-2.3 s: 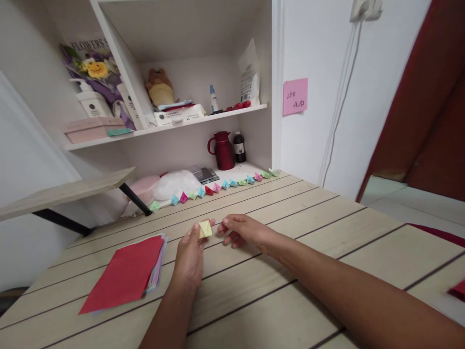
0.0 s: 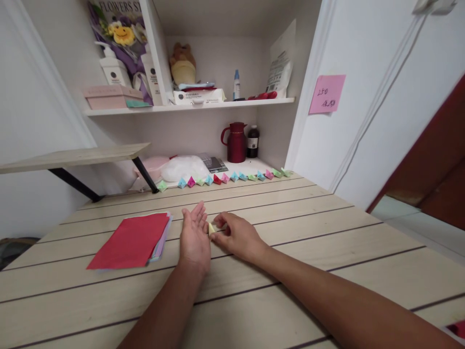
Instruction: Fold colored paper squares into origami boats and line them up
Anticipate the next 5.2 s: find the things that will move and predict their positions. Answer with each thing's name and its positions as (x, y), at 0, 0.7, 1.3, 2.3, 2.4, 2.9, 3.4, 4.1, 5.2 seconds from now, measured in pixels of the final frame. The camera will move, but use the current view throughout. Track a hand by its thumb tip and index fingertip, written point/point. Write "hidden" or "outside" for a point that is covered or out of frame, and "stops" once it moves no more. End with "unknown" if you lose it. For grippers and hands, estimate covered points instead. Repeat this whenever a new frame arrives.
folded yellow origami paper: (212, 229) (235, 216) (224, 217) (222, 212) (220, 213) (216, 215) (225, 218) (232, 219) (231, 217)
left hand: (185, 211)/(203, 202) (224, 216)/(226, 218) (230, 220)/(225, 226) (228, 217)/(225, 216) (228, 217)/(227, 217) (224, 217)/(224, 219) (233, 220)/(231, 226) (234, 221)/(234, 225) (226, 223)/(222, 215)
right hand: (213, 238)/(216, 227) (231, 207)/(238, 212) (231, 200)/(229, 215) (223, 220)/(228, 227) (223, 222)/(228, 229) (220, 224)/(223, 234) (228, 219)/(226, 213) (230, 208)/(232, 214) (235, 218)/(239, 215)

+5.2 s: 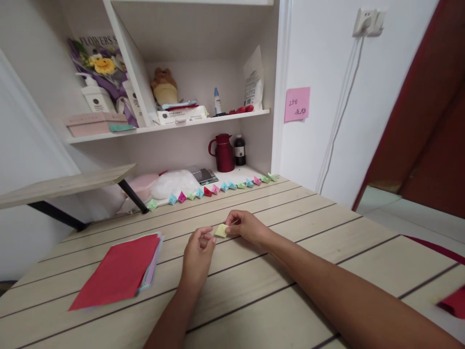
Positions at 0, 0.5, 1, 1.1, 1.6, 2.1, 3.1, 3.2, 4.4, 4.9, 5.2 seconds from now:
folded yellow origami paper: (221, 231) (223, 227) (219, 231) (220, 231) (224, 229) (219, 237) (220, 242) (220, 241) (219, 239) (226, 221) (223, 227)
left hand: (216, 238)/(212, 230) (215, 240)/(212, 233) (214, 242)/(213, 236) (216, 242)/(216, 238) (218, 236)/(216, 234) (216, 240)/(211, 235) (219, 248)/(220, 242) (217, 246)/(218, 245) (217, 243)/(219, 241) (214, 235)/(212, 234) (217, 234)/(217, 232)
right hand: (225, 231)/(229, 228) (229, 230)/(229, 227) (220, 234)/(225, 232) (221, 233)/(227, 231) (225, 232)/(230, 230) (224, 227)/(229, 234) (226, 247)/(217, 229) (226, 249)/(217, 230) (223, 241)/(225, 240) (227, 223)/(233, 225) (225, 229)/(230, 227)

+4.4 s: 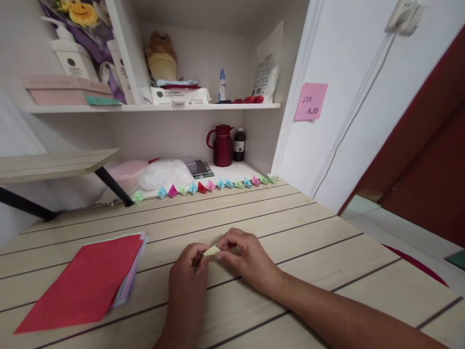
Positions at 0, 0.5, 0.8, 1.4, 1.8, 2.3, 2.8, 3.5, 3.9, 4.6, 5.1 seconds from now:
folded yellow origami paper: (212, 251) (223, 233) (219, 239) (208, 245) (210, 244) (218, 251) (218, 262) (217, 254) (219, 256) (220, 260) (223, 258)
left hand: (209, 256)/(212, 253) (208, 246)/(204, 242) (212, 248)/(211, 242) (203, 242)/(214, 238) (205, 246)/(205, 248) (211, 249)/(198, 232) (217, 255)/(216, 257) (214, 255)/(213, 259) (216, 255)/(216, 263) (217, 258)/(217, 265) (216, 261)/(217, 264)
right hand: (217, 256)/(220, 254) (225, 237)/(231, 236) (222, 245)/(227, 240) (212, 260)/(217, 248) (218, 251)/(219, 231) (221, 248)/(221, 252) (222, 255)/(217, 261) (218, 262)/(212, 239) (220, 261)/(210, 240) (224, 257)/(215, 255) (229, 255)/(223, 257)

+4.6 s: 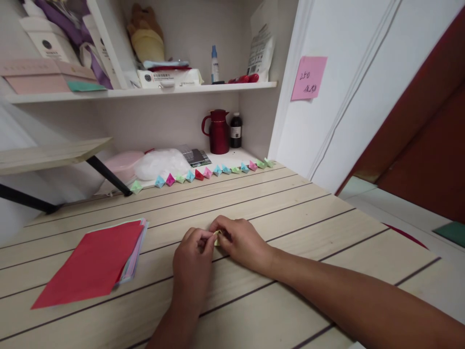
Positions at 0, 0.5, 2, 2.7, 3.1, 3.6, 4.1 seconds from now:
left hand: (214, 237)/(214, 243) (213, 240)/(215, 242) (212, 238)/(211, 241) (208, 242)/(210, 246) (211, 242)/(212, 229) (213, 246)/(216, 246) (217, 246)/(219, 245)
right hand: (221, 236)/(212, 234) (225, 234)/(220, 235) (224, 241)/(218, 235) (223, 239)/(218, 241) (224, 234)/(218, 237) (224, 237)/(221, 239) (226, 244)/(220, 242)

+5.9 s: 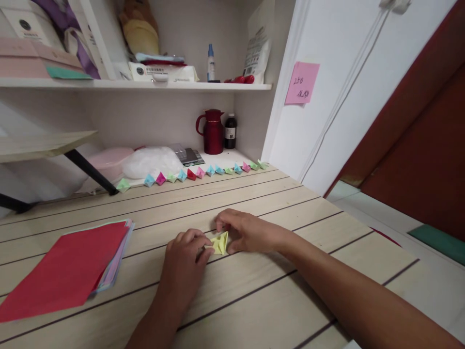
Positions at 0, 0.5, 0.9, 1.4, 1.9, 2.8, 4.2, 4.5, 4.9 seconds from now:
folded yellow origami paper: (221, 243) (217, 246) (211, 246) (210, 241) (212, 241) (208, 231) (212, 235) (210, 237) (212, 242)
left hand: (207, 249)/(212, 249) (205, 248)/(210, 249) (203, 253)/(208, 248) (203, 246)/(207, 252) (202, 246)/(206, 254) (204, 238)/(202, 245) (207, 236)/(203, 247) (205, 236)/(197, 241) (214, 239)/(213, 238)
right hand: (231, 253)/(216, 236) (230, 248)/(221, 245) (216, 250)/(211, 252) (214, 248)/(216, 245) (214, 251)/(222, 242) (212, 236)/(223, 233) (214, 227)/(223, 222) (213, 229)/(221, 224) (215, 232)/(216, 233)

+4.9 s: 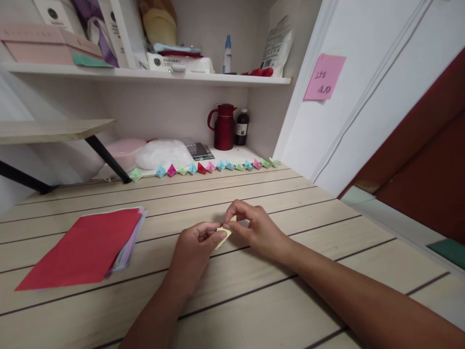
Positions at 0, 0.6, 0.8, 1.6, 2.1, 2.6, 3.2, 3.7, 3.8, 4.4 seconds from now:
folded yellow origami paper: (225, 234) (209, 215) (218, 220) (219, 222) (223, 220) (219, 218) (212, 220) (226, 229) (228, 231) (219, 226)
left hand: (227, 231)/(225, 230) (207, 217)/(207, 232) (217, 220)/(218, 235) (221, 220)/(221, 237) (218, 221)/(222, 226) (215, 219)/(220, 227) (212, 217)/(218, 225) (219, 232)/(225, 241) (221, 233)/(226, 242) (217, 226)/(216, 226)
right hand: (228, 224)/(230, 225) (230, 203)/(220, 224) (224, 216)/(217, 234) (228, 205)/(227, 232) (215, 232)/(216, 238) (205, 242)/(208, 243) (216, 220)/(216, 226) (219, 241)/(219, 234) (218, 241)/(221, 240) (223, 227)/(226, 231)

